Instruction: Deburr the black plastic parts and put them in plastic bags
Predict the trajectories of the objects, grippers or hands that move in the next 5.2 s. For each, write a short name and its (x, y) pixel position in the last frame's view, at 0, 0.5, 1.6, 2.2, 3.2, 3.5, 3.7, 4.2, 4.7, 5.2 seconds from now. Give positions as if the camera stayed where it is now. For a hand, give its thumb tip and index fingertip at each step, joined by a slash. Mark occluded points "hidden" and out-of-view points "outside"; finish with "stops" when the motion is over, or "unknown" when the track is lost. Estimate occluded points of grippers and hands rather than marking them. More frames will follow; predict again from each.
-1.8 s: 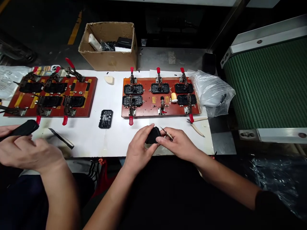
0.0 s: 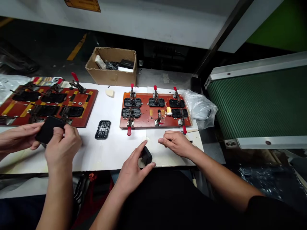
black plastic part: (146, 156) (145, 149) (146, 148) (145, 148) (149, 148) (149, 148) (150, 148) stops
yellow and white sponge: (169, 111) (170, 113) (152, 151) (152, 153) (151, 144) (151, 143) (151, 137) (155, 144) (158, 148) (155, 147)
left hand: (151, 162)/(147, 141) (149, 160)/(141, 139) (150, 158)/(146, 141) stops
right hand: (158, 138)/(166, 145) (167, 115)/(167, 109) (152, 154)/(146, 149) (155, 153)/(149, 152) (149, 143)/(150, 141) (149, 142)/(149, 140) (148, 141)/(150, 139) (151, 146)/(152, 143) (155, 147)/(155, 146) (154, 152)/(152, 151)

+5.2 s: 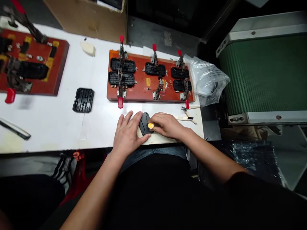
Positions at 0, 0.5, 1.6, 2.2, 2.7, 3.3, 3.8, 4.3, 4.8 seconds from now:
black plastic part: (145, 124) (144, 131) (143, 168) (120, 182) (133, 163) (156, 157) (157, 130) (159, 129) (155, 125)
yellow and white sponge: (151, 127) (166, 80) (168, 84) stops
orange air blow gun: hidden hidden (202, 169) (159, 161) (195, 164) (201, 147) (205, 148) stops
left hand: (147, 136)/(142, 116) (142, 137)/(141, 118) (146, 177)/(143, 150) (124, 190)/(117, 163) (140, 166)/(137, 155) (162, 153)/(153, 145) (156, 133)/(153, 124) (156, 138)/(155, 124) (153, 130)/(157, 128)
right hand: (150, 131)/(148, 130) (165, 80)/(170, 81) (196, 167)/(196, 167) (160, 171)/(165, 160) (204, 165)/(197, 156) (207, 148)/(204, 144) (198, 80)/(200, 77) unknown

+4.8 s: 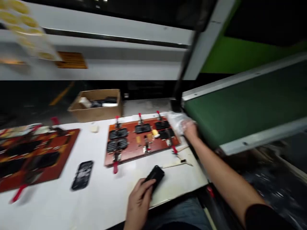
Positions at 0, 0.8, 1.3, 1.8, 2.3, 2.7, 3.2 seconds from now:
black plastic part: (154, 178) (158, 166) (154, 176) (149, 172) (148, 177) (147, 177) (145, 177)
small clear plastic bag: hidden (172, 173) (162, 180) (160, 188) (155, 188) (157, 179) (153, 172)
left hand: (153, 186)/(157, 181) (163, 180)/(159, 169) (157, 181)/(155, 181) (153, 183)/(150, 176) (154, 187)/(152, 181) (149, 182)/(150, 184) (146, 184)/(142, 177)

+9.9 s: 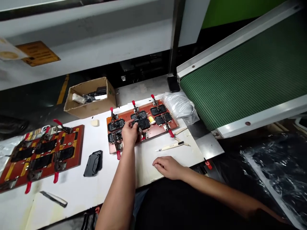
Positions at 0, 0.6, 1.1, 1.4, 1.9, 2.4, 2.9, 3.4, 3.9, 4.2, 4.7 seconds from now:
black plastic part: (163, 119) (163, 119) (163, 119) (163, 119) (163, 118) (142, 147) (155, 165) (161, 168) (155, 168) (153, 172) (126, 187)
cutting pliers with cream handles: (180, 137) (180, 137) (180, 137) (180, 137) (180, 137) (180, 137) (180, 137) (188, 139) (201, 133) (173, 156) (149, 170)
left hand: (136, 122)/(134, 120) (113, 149)/(113, 149) (115, 161)/(113, 164) (150, 141)/(150, 147) (147, 141)/(146, 149) (144, 161)/(139, 143) (156, 169)/(149, 151) (162, 173)/(157, 153) (155, 172)/(151, 154) (152, 180)/(152, 160) (122, 199)/(121, 171)
right hand: (156, 166)/(153, 167) (157, 165)/(153, 166) (165, 146)/(165, 144) (172, 137)/(172, 134) (153, 118)/(157, 115) (148, 159)/(148, 155) (187, 145)/(185, 142) (192, 150)/(193, 150) (203, 143)/(205, 144) (181, 166)/(182, 165) (155, 174)/(147, 164)

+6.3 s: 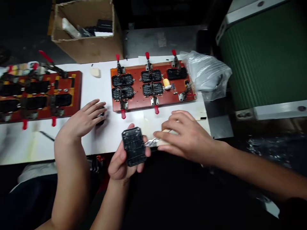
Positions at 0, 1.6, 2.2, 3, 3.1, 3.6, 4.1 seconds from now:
black plastic part: (134, 146) hidden hidden (153, 132) (153, 132) (157, 134) (158, 135)
craft knife with cream handle: (200, 119) (181, 121) (184, 120) (164, 141) (164, 142) (167, 143) (168, 142)
cutting pliers with cream handles: (156, 141) (198, 107) stops
right hand: (164, 146)/(159, 135) (182, 123)/(178, 120) (188, 121)/(180, 118) (170, 144)/(159, 138) (170, 144)/(159, 138) (173, 147)/(163, 140) (174, 144)/(164, 138)

